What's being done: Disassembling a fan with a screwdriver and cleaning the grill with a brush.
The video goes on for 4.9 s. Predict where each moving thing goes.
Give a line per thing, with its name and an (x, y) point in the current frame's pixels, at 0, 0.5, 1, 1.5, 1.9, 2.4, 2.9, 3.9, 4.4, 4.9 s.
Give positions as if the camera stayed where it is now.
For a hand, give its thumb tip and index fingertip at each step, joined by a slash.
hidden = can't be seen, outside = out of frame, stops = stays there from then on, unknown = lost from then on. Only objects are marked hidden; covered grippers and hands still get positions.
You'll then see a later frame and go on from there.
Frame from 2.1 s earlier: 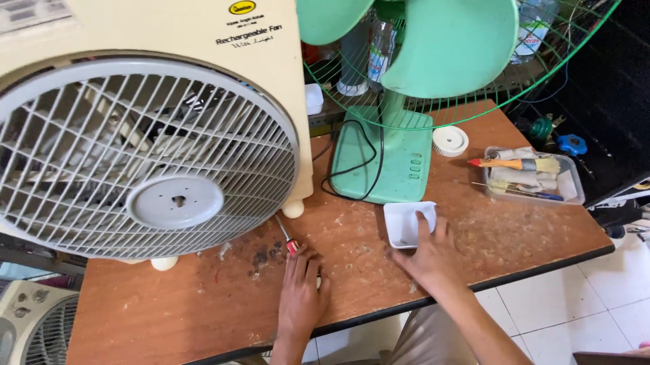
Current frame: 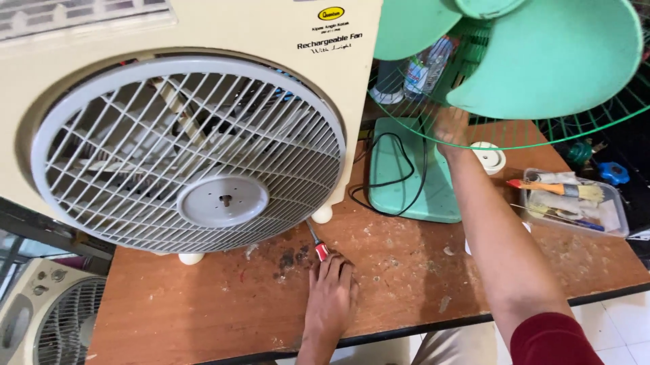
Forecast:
round grey fan grill: (193, 157) (193, 157) (193, 157) (193, 157) (193, 157) (211, 163) (217, 164) (449, 248) (409, 256) (372, 306)
screwdriver with flag-pattern handle: (321, 249) (321, 249) (321, 249) (321, 249) (321, 249) (321, 249) (321, 249) (321, 249) (297, 253) (254, 267)
green desk fan: (452, 101) (450, 92) (438, 99) stops
left hand: (354, 281)/(352, 272) (352, 281)/(351, 273) (350, 278)/(344, 270) (313, 274)/(302, 267) (270, 298)/(257, 287) (160, 248)/(124, 251) (174, 249)/(142, 245) (340, 313)/(331, 284) (301, 286)/(287, 275) (248, 300)/(229, 286)
right hand: (446, 120)/(441, 118) (432, 113)/(436, 113) (450, 134)/(461, 128) (328, 255)/(327, 246) (322, 260)/(324, 253) (314, 205)/(349, 174) (325, 210)/(342, 177) (511, 290)/(501, 252) (472, 333)/(467, 306) outside

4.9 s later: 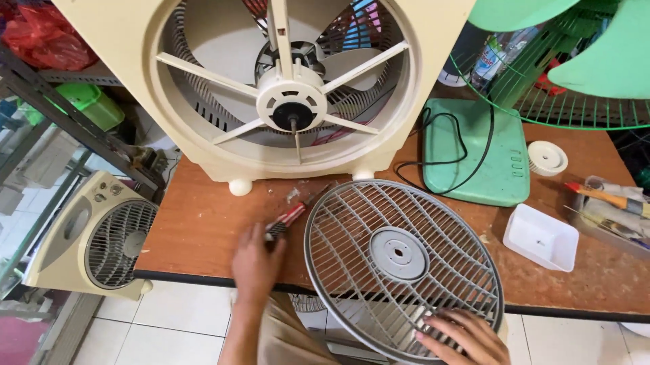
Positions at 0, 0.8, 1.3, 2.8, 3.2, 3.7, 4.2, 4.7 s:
round grey fan grill: (401, 266) (386, 263) stops
screwdriver with flag-pattern handle: (288, 217) (282, 237) (282, 237) (282, 237) (282, 237) (282, 229) (290, 223) (269, 207)
paintbrush with orange handle: (611, 199) (611, 199) (611, 199) (597, 189) outside (476, 255) (481, 261) (506, 282)
left hand: (282, 240)/(267, 224) (308, 258)/(301, 248) (310, 264)/(312, 259) (301, 280)/(304, 261) (300, 281)/(304, 261) (299, 252)/(292, 238) (303, 228)/(296, 230) (257, 224)/(268, 209)
right hand: (416, 353)/(409, 328) (405, 357)/(386, 325) (560, 263)/(554, 258) (584, 185)/(584, 180) outside (484, 259)/(490, 252) (484, 271)/(484, 259) (517, 295)/(512, 286)

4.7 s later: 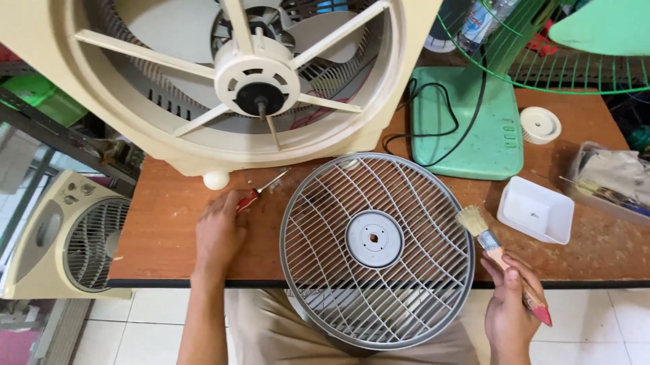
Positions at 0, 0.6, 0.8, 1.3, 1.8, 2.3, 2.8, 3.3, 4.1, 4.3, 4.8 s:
round grey fan grill: (377, 249) (377, 249) (377, 249) (371, 254) (353, 250) (355, 260) (357, 258) (375, 264) (389, 278) (398, 274) (394, 247)
screwdriver with flag-pattern handle: (249, 199) (253, 184) (250, 189) stops
paintbrush with orange handle: (502, 262) (502, 259) (505, 261) (471, 268) (438, 288) (427, 269) (464, 244) (394, 266) (462, 227) (334, 293) (352, 327)
left hand: (238, 218)/(248, 201) (261, 191)/(242, 183) (269, 222)/(246, 222) (294, 259)/(286, 249) (266, 255)/(261, 237) (269, 261)/(269, 247) (274, 257)/(273, 243) (295, 261)/(293, 247) (316, 271)/(305, 263) (322, 271)/(311, 259) (305, 266)/(307, 226)
right hand: (512, 271)/(507, 262) (514, 264)/(508, 257) (517, 265)/(512, 258) (485, 271)/(479, 264) (449, 297)/(446, 278) (430, 280)/(424, 268) (452, 252)/(450, 243) (406, 277)/(399, 266) (458, 233)/(456, 229) (363, 304)/(356, 284) (369, 328)/(363, 307)

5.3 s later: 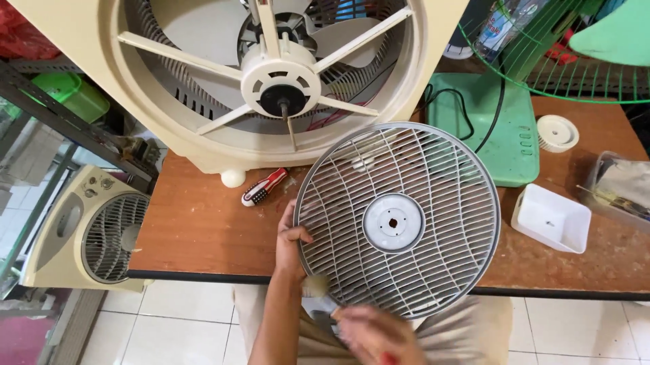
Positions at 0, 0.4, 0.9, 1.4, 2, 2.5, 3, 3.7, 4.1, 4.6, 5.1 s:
round grey fan grill: (396, 221) (398, 221) (397, 221) (396, 214) (399, 225) (404, 231) (403, 237) (406, 238) (407, 234) (400, 226) (387, 213)
paintbrush with orange handle: (347, 320) (516, 248) (458, 222) (385, 220) (405, 193) (360, 202) (466, 187) (428, 182) (379, 196) (345, 247) (506, 239)
left hand: (310, 241)/(307, 206) (314, 240)/(311, 204) (301, 207)/(310, 200) (300, 203)/(309, 196) (304, 204)/(310, 202) (301, 207)/(307, 206) (304, 211)/(309, 209) (314, 214)/(320, 210) (312, 214)/(317, 210) (303, 215)/(307, 214) (291, 213)/(297, 210)
right hand: (365, 329)/(358, 312) (505, 258)/(510, 255) (458, 233)/(456, 227) (387, 230)/(387, 221) (406, 198)/(403, 192) (356, 211)/(358, 201) (463, 186)/(466, 187) (422, 189)/(424, 187) (382, 204)/(380, 200) (352, 258)/(348, 254) (491, 241)/(497, 239)

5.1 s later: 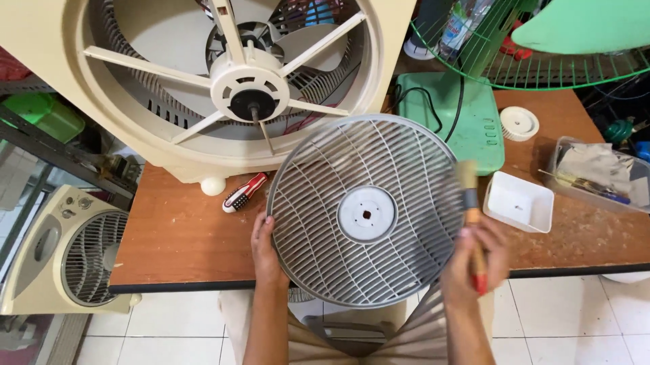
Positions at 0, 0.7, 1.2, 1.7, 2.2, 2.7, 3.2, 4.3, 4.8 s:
round grey fan grill: (366, 212) (361, 208) (361, 205) (362, 206) (365, 208) (365, 212) (365, 212) (389, 244) (379, 239)
paintbrush with orange handle: (473, 225) (441, 247) (479, 245) (475, 272) (394, 331) (411, 291) (506, 213) (396, 233) (486, 214)
left hand: (272, 219)/(278, 215) (266, 220)/(273, 213) (266, 219)/(274, 212) (268, 219)/(273, 214) (270, 217)/(275, 213) (271, 217)/(277, 214) (271, 217)/(278, 214) (290, 230)/(301, 219) (283, 228)/(296, 222)
right hand: (460, 228)/(466, 227) (434, 254)/(431, 248) (466, 256)/(468, 256) (469, 287)/(469, 282) (388, 338)/(382, 327) (409, 305)/(405, 299) (499, 214)/(505, 212) (393, 247)/(393, 237) (476, 220)/(483, 213)

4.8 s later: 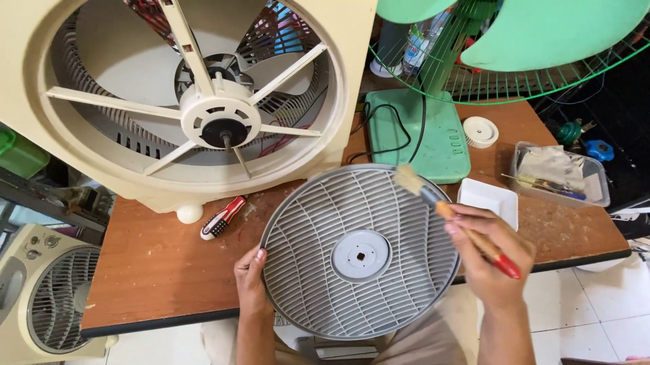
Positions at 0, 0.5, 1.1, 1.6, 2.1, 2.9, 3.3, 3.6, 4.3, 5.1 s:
round grey fan grill: (361, 252) (356, 250) (363, 247) (376, 253) (370, 253) (370, 253) (364, 222) (357, 213) (355, 257) (384, 213)
paintbrush with orange handle: (455, 220) (484, 241) (498, 288) (330, 253) (406, 256) (407, 272) (441, 290) (370, 333) (482, 262) (526, 202)
left hand: (264, 250)/(277, 242) (260, 249)/(273, 247) (267, 242)/(270, 237) (285, 225)/(296, 210) (276, 229)/(293, 209) (299, 219)/(304, 190) (280, 246)/(272, 206) (281, 262)/(263, 221) (263, 270)/(241, 228) (265, 246)/(264, 234)
right hand: (446, 227)/(452, 220) (482, 245)/(487, 243) (491, 284)/(495, 282) (327, 270)/(319, 252) (401, 265)/(397, 252) (416, 272)/(398, 271) (457, 296)/(428, 296) (381, 325)/(365, 336) (469, 282)/(472, 278) (500, 228)/(530, 214)

